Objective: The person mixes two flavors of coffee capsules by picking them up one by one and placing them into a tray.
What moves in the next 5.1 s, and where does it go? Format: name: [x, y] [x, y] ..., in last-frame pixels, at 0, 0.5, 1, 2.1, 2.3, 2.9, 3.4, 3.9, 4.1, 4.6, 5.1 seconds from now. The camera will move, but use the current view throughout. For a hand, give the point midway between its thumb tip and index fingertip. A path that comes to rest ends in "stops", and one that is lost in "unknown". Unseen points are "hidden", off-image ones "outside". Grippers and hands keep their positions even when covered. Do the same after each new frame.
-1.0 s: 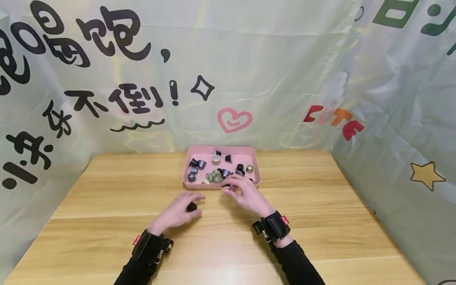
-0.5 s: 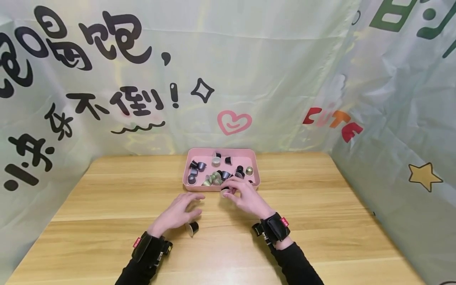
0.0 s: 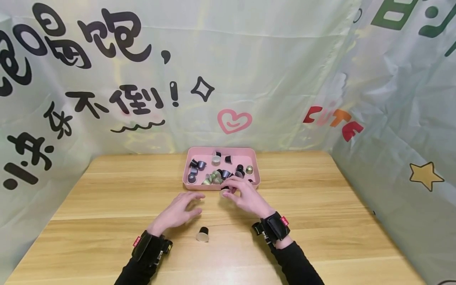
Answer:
black coffee capsule: [203, 234] [203, 234] [203, 234] [203, 234] [203, 234] [203, 234] [203, 234] [202, 237] [202, 235] [202, 221] [198, 199]
black coffee capsule: [225, 192] [223, 195] [220, 202] [219, 211] [220, 209] [237, 182] hidden hidden hidden hidden hidden
right hand: [225, 193] [222, 197] [219, 203] [219, 212] [220, 210] [238, 182] [258, 174] stops

